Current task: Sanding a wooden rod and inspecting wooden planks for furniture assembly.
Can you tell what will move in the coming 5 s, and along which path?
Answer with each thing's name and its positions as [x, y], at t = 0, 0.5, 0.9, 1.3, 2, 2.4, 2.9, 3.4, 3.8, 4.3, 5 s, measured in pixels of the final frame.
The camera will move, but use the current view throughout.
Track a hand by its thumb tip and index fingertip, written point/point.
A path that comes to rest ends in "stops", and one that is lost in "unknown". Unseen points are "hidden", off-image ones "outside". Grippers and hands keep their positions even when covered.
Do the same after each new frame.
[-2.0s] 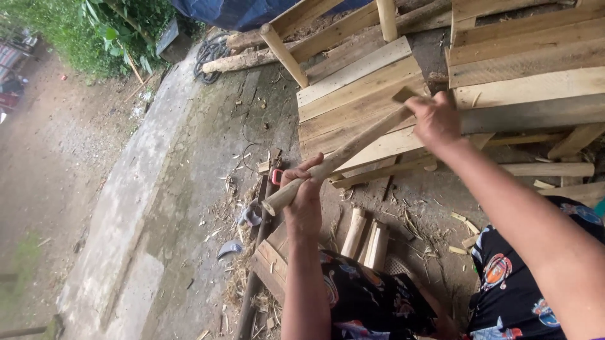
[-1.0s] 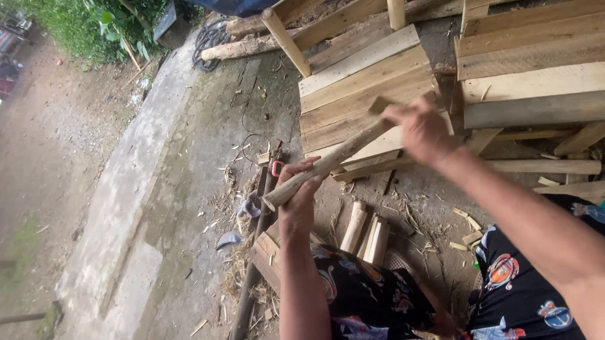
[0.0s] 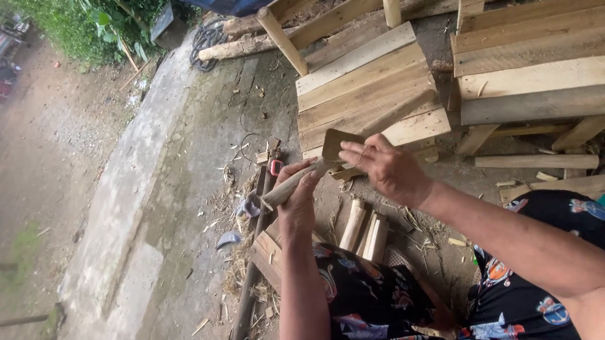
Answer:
long wooden rod: [348, 144] [348, 148] [349, 148] [346, 148] [345, 147] [347, 147] [346, 151] [349, 150] [348, 151] [347, 152] [336, 150]
brown sandpaper piece: [340, 145] [424, 82] [351, 134] [423, 85] [418, 83] [333, 153] [418, 85] [360, 124] [415, 86] [386, 105] [335, 148]
right hand: [362, 157]/[338, 152] [438, 103]/[423, 98] [372, 144]/[350, 140] [439, 108]/[424, 99] [434, 103]/[422, 106] [356, 165]/[330, 161] [436, 106]/[423, 96] [383, 140]/[359, 134] [436, 106]/[421, 100] [411, 114]/[390, 113] [359, 157]/[340, 152]

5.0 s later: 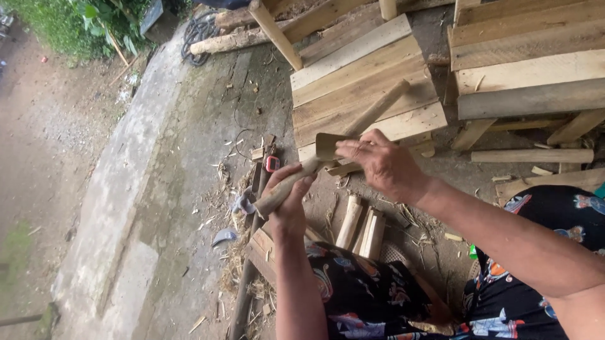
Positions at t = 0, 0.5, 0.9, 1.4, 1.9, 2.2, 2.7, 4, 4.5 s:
brown sandpaper piece: [332, 146] [399, 80] [344, 126] [392, 80] [377, 90] [370, 96] [405, 73] [423, 69] [483, 72]
right hand: [356, 155]/[337, 150] [415, 99]/[402, 99] [370, 137]/[344, 126] [412, 98]/[397, 91] [398, 97]/[381, 97] [393, 104]/[379, 106] [419, 97]/[414, 95] [438, 84]/[433, 80] [478, 107]/[480, 76]

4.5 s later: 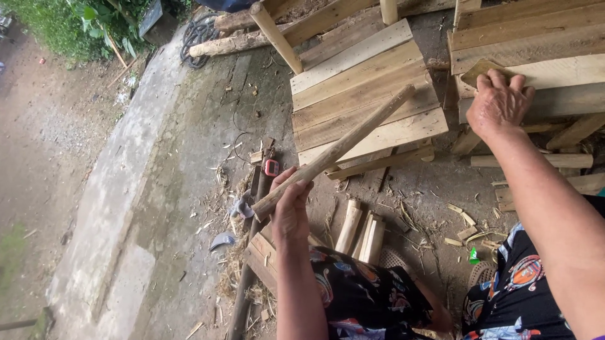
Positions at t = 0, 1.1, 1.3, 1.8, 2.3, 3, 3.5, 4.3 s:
right hand: [478, 110]/[480, 78] [434, 68]/[430, 70] [398, 87]/[398, 91] [406, 85]/[410, 89] [393, 100]/[395, 100] [398, 93]/[400, 91] [418, 83]/[413, 97] [395, 97]/[395, 104]

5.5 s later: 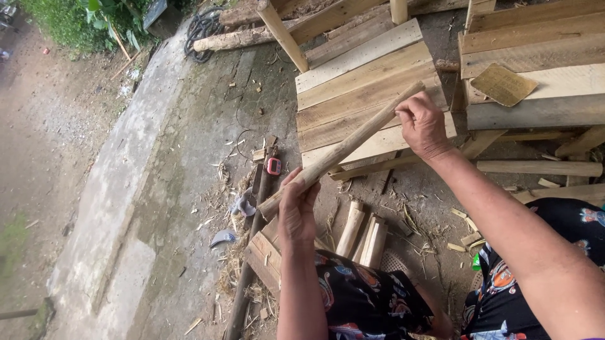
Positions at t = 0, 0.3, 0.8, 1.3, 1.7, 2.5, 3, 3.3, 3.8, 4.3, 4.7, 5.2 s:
long wooden rod: [342, 149] [344, 148] [360, 132] [428, 87] [360, 137] [376, 125] [343, 137] [342, 139] [340, 144] [349, 148] [351, 148] [355, 146]
brown sandpaper piece: [503, 85] [503, 85] [503, 85] [503, 85] [503, 85] [503, 85] [495, 81] [494, 82] [497, 86] [388, 118] [375, 119] [319, 166]
left hand: [302, 183]/[299, 169] [305, 181]/[300, 168] [299, 187]/[301, 171] [404, 194]/[402, 179] [303, 118]/[313, 97] [284, 176]/[287, 168] [269, 185]/[271, 175] [260, 187]/[273, 174] [258, 185]/[275, 175] [270, 189]/[287, 179] [272, 193]/[292, 181] [280, 191]/[294, 182]
right hand: [399, 110]/[398, 109] [393, 115]/[394, 115] [399, 134]/[396, 146] [399, 118]/[418, 124] [381, 169]/[388, 160] [380, 132]/[380, 111] [509, 85]/[537, 59] [506, 88]/[519, 79] [507, 94]/[525, 70] [395, 119]/[400, 93] [367, 135]/[379, 116] [337, 192]/[320, 179]

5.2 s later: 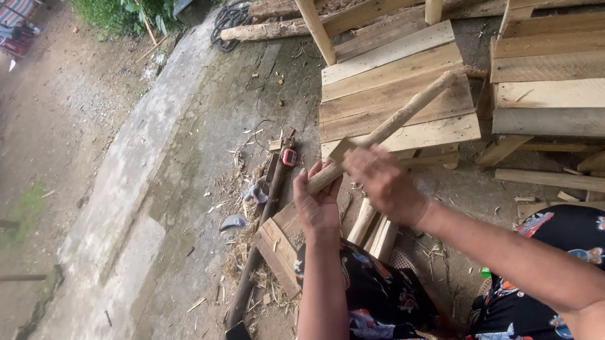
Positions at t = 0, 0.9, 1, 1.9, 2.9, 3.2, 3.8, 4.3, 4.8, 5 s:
brown sandpaper piece: [343, 151] [385, 112] [420, 87] [343, 156] [341, 159] [361, 132] [361, 145] [441, 91] [421, 99] [424, 98]
left hand: [303, 171]/[317, 165] [309, 179]/[318, 170] [311, 180]/[317, 168] [316, 179]/[310, 162] [324, 185]/[301, 159] [327, 189]/[298, 162] [325, 190]/[298, 162] [319, 188]/[296, 165] [327, 188]/[300, 160] [330, 188]/[304, 159]
right hand: [358, 178]/[342, 163] [401, 129]/[384, 120] [433, 104]/[418, 96] [372, 175]/[351, 167] [364, 187]/[346, 176] [375, 155]/[365, 145] [378, 157]/[367, 151] [442, 103]/[428, 88] [415, 120]/[410, 116] [416, 120]/[414, 119]

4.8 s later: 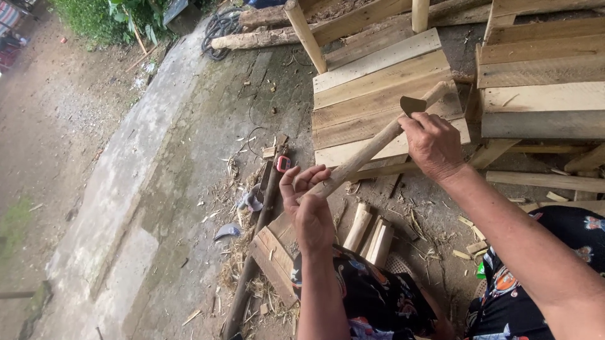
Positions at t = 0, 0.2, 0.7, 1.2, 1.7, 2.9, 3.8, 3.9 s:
long wooden rod: [375, 144] [375, 146] [375, 145] [376, 145] [375, 145] [369, 143] [354, 159] [354, 158]
brown sandpaper piece: [412, 106] [415, 105] [412, 106] [418, 101] [416, 104] [393, 109] [405, 97] [412, 93]
left hand: [323, 196]/[296, 169] [326, 195]/[300, 167] [325, 197]/[299, 167] [324, 197]/[299, 167] [324, 195]/[299, 166] [325, 188]/[303, 172] [301, 212]/[278, 189] [301, 211]/[278, 189]
right hand: [407, 126]/[402, 123] [408, 126]/[406, 126] [409, 128]/[403, 126] [417, 119]/[413, 115] [410, 126]/[406, 125] [404, 129]/[392, 122] [416, 110]/[402, 111] [419, 110]/[407, 108]

